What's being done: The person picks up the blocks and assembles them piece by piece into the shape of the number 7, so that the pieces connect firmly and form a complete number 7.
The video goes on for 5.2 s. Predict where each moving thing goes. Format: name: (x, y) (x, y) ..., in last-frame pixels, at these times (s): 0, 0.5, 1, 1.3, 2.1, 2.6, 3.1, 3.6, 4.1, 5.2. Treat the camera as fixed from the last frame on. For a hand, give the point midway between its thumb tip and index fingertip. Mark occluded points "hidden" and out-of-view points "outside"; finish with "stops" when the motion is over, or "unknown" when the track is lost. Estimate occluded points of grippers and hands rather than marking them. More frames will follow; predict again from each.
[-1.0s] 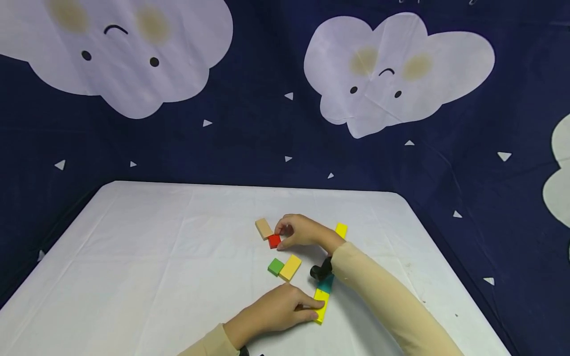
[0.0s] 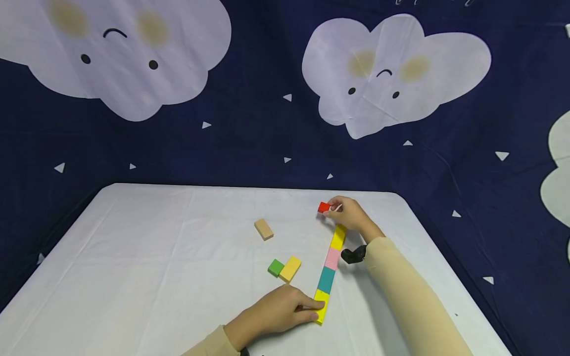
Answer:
small red block: (324, 208) (343, 216) stops
natural wood rectangular block: (264, 229) (264, 229) (264, 229) (264, 229) (264, 229) (264, 229) (264, 229) (264, 229) (263, 228) (282, 223)
right hand: (326, 211) (346, 216) (347, 219) (346, 220) (344, 215) (307, 211) (275, 222) (266, 231) (266, 231) (286, 225)

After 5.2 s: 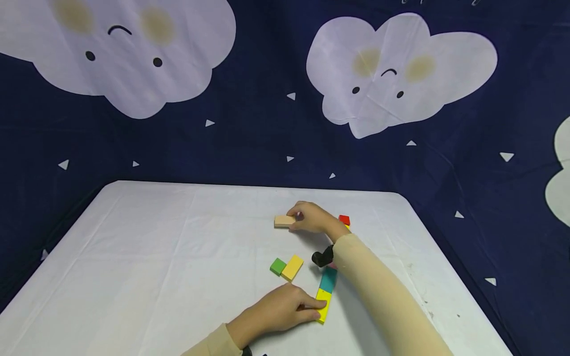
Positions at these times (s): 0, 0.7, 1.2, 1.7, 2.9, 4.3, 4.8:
natural wood rectangular block: (285, 222) (312, 217) (319, 217) (325, 216) hidden (332, 219) (332, 219)
pale yellow rectangular block: (292, 268) (292, 268) (292, 268) (292, 268) (292, 268) (293, 270) (295, 235)
right hand: (289, 224) (316, 219) (323, 218) (330, 217) (318, 215) (296, 271) (299, 237)

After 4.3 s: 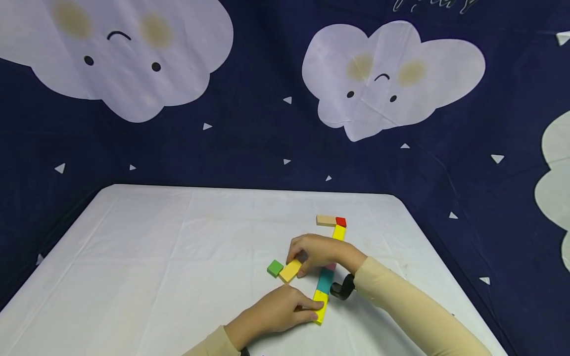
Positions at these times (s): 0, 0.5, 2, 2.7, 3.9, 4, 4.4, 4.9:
pale yellow rectangular block: (290, 271) (292, 236) (308, 216) stops
right hand: (293, 272) (296, 238) (312, 220) (314, 221) (286, 237) (280, 246) (272, 266) (271, 261)

